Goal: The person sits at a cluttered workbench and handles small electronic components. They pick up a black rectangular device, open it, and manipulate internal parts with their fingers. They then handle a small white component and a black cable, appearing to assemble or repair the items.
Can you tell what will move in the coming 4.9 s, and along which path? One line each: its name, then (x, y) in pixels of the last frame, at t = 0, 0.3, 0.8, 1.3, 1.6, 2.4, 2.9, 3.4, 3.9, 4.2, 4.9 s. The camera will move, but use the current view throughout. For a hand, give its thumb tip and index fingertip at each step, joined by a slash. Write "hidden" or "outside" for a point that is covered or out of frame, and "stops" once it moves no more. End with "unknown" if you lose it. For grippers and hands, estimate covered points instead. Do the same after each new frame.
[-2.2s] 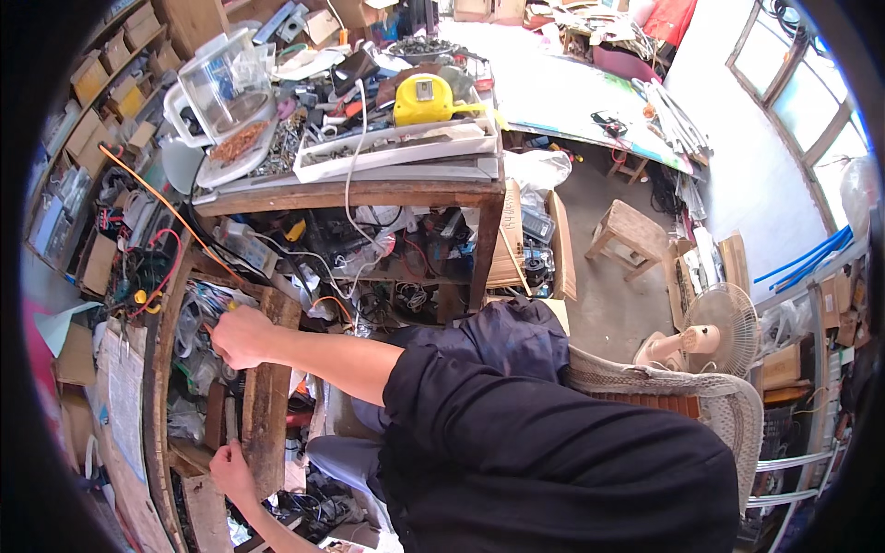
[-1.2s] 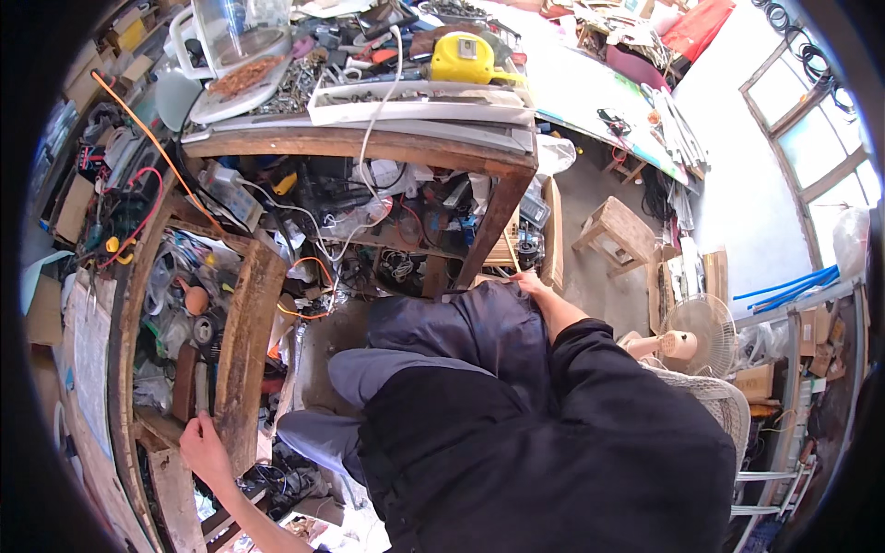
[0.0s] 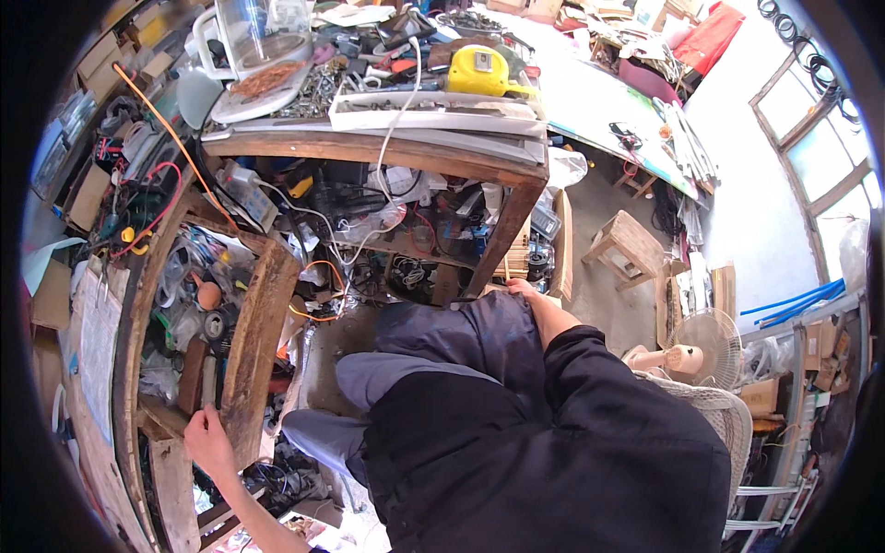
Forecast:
left hand: (205, 404)/(208, 422) (201, 419)/(205, 439) (202, 418)/(206, 437) (203, 418)/(206, 435) (202, 414)/(206, 432) (219, 412)/(227, 423) (218, 408)/(228, 421) (218, 411)/(228, 423) (217, 410)/(222, 416) stops
right hand: (500, 291)/(497, 282) (504, 284)/(514, 282) (520, 278)/(516, 276) (533, 282)/(530, 286) (509, 274)/(504, 278) (501, 284)/(502, 282) (494, 289)/(497, 286) (422, 319)/(412, 316) (215, 361)/(204, 362) (222, 353)/(219, 349) (222, 356)/(224, 349)

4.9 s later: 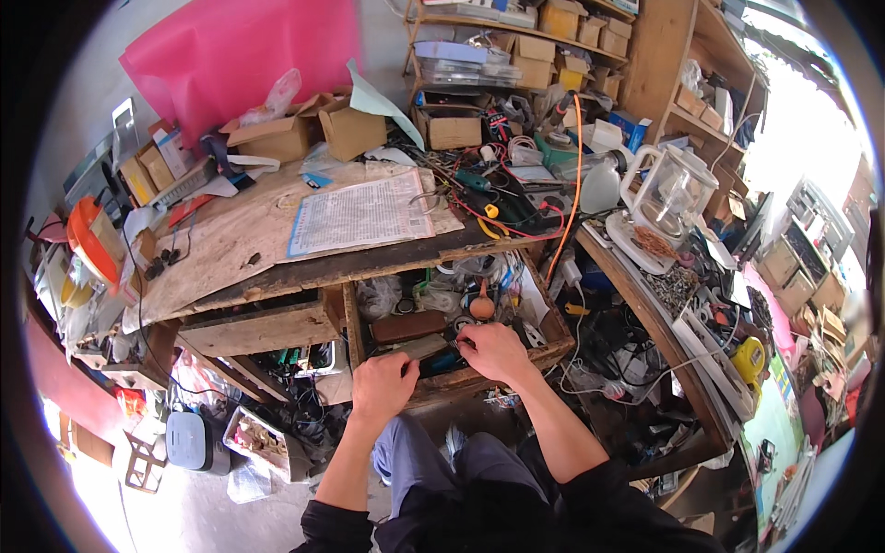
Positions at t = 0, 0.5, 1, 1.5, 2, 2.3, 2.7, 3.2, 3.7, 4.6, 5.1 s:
left hand: (417, 364)/(406, 367) (248, 493)/(309, 504) (198, 548)/outside outside outside outside outside outside outside outside (419, 391)/(417, 381)

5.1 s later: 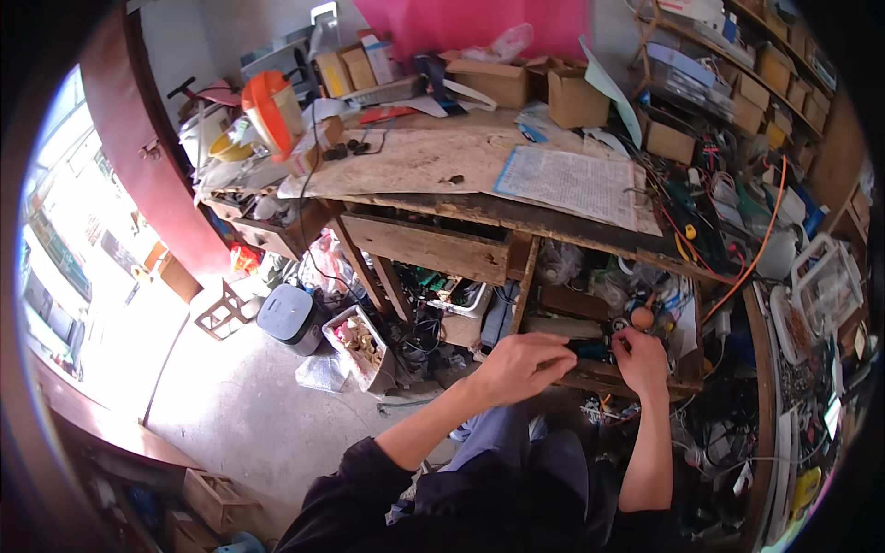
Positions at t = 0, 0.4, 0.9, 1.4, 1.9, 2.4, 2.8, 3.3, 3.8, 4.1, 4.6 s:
black rectangular relay: (329, 155) (329, 155) (329, 155) (329, 155) (329, 155) (329, 155) (329, 155) (329, 155) (329, 155) (329, 155) (371, 151)
small black cube relay: (340, 151) (340, 151) (340, 151) (340, 151) (340, 151) (340, 151) (340, 151) (340, 151) (340, 151) (340, 151) (384, 148)
small black plastic scrap: (364, 148) (364, 148) (364, 148) (364, 148) (364, 148) (364, 148) (351, 152) (336, 158) (346, 352) hidden hidden
left hand: (567, 364)/(569, 355) (572, 335)/(569, 331) (568, 332)/(565, 332) (566, 332)/(562, 330) (492, 261)/(508, 268) (353, 147)/(351, 141) (362, 150)/(366, 148) (325, 161)/(324, 152) (342, 351)/(339, 351) (330, 273)/(318, 263) (336, 150)/(330, 143)
right hand: (617, 341)/(619, 340) (620, 342)/(620, 338) (621, 343)/(621, 339) (622, 340)/(624, 337) (524, 316)/(522, 312) (481, 320)/(488, 320) (483, 317)/(490, 319) (487, 311)/(492, 311) (484, 313)/(490, 312) stops

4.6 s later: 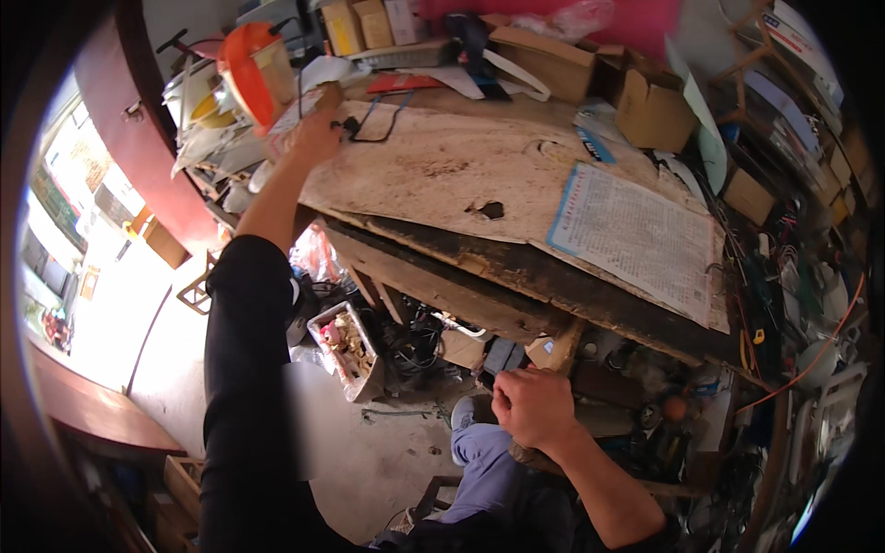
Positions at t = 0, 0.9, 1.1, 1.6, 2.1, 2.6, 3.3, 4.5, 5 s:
black rectangular relay: (379, 143) (518, 169) (569, 214) (615, 393) (611, 404) (601, 407) (616, 409) (615, 422) (616, 452)
small black cube relay: (398, 142) (526, 167) (578, 212) stops
small black cube relay: (351, 124) (539, 169) (589, 213) (595, 193) stops
black tweezers: hidden hidden hidden hidden hidden hidden hidden (687, 421) (659, 456)
left hand: (337, 127)/(332, 116) (528, 184)/(526, 153) (564, 221)/(577, 185) (624, 377)/(632, 336) (608, 402)/(608, 370) (586, 404)/(588, 376) (576, 419)/(568, 379) (610, 430)/(616, 398) (598, 453)/(620, 430)
right hand: (499, 393)/(505, 393) (499, 383)/(505, 381) (495, 383)/(501, 378) (496, 388)/(502, 374) (674, 447)/(676, 440) (643, 412)/(644, 404) (620, 459)/(619, 455) (673, 433)/(683, 412) (642, 459)/(651, 447)

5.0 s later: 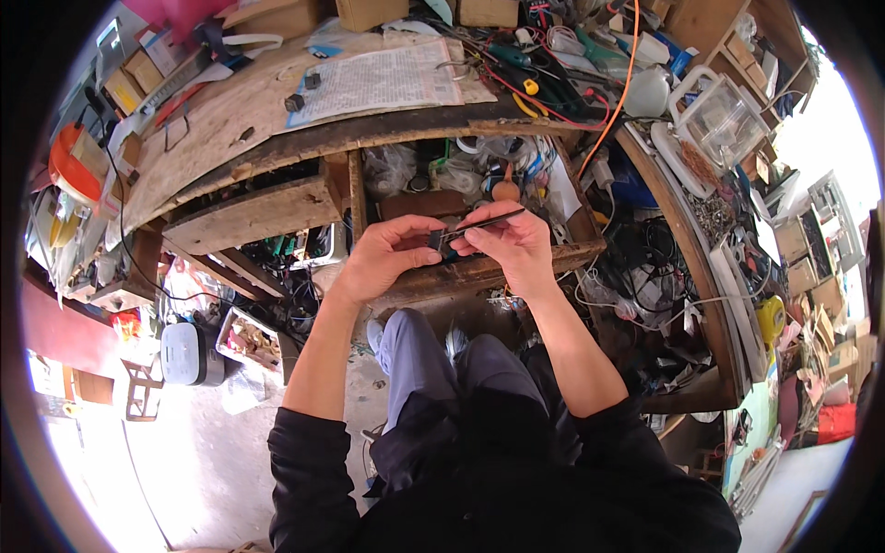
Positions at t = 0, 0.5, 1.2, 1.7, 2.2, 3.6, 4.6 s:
black rectangular relay: (438, 241) (444, 262) (438, 266) (438, 268) (433, 268) (437, 253) (432, 251)
black tweezers: (487, 221) (491, 255) (494, 274) (494, 277) (473, 279) (494, 254) (475, 251)
left hand: (435, 257)/(442, 228) (440, 281)/(450, 252) (439, 285)/(447, 260) (440, 287)/(445, 263) (445, 283)/(450, 255) (441, 273)/(443, 242) (431, 265)/(441, 229)
right hand: (472, 232)/(471, 218) (466, 264)/(463, 255) (461, 274)/(461, 268) (461, 278)/(463, 272) (455, 275)/(462, 264) (466, 251)/(466, 251) (442, 252)/(443, 250)

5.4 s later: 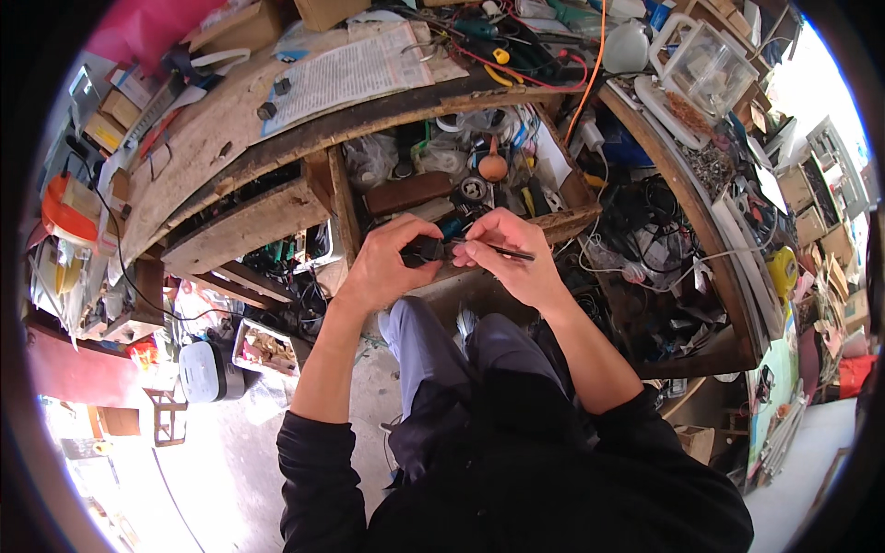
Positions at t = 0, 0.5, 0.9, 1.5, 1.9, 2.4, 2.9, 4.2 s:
black rectangular relay: (427, 249) (422, 254) (423, 254) (418, 256) (413, 228) (396, 218) (399, 210) (381, 202)
black tweezers: (498, 250) (483, 251) (483, 255) (465, 264) (469, 227) (437, 213) (439, 209) (470, 204)
left hand: (433, 265)/(436, 236) (435, 267)/(438, 237) (436, 269)/(437, 240) (436, 270)/(435, 240) (420, 241)/(413, 214) (408, 231)/(398, 204) (403, 227)/(395, 195) (387, 215)/(380, 186)
right hand: (470, 249)/(464, 232) (461, 257)/(460, 242) (457, 264)/(458, 255) (450, 265)/(449, 257) (437, 215)/(435, 225) (403, 217)/(408, 212) (409, 203)/(403, 201) (439, 188)/(422, 188)

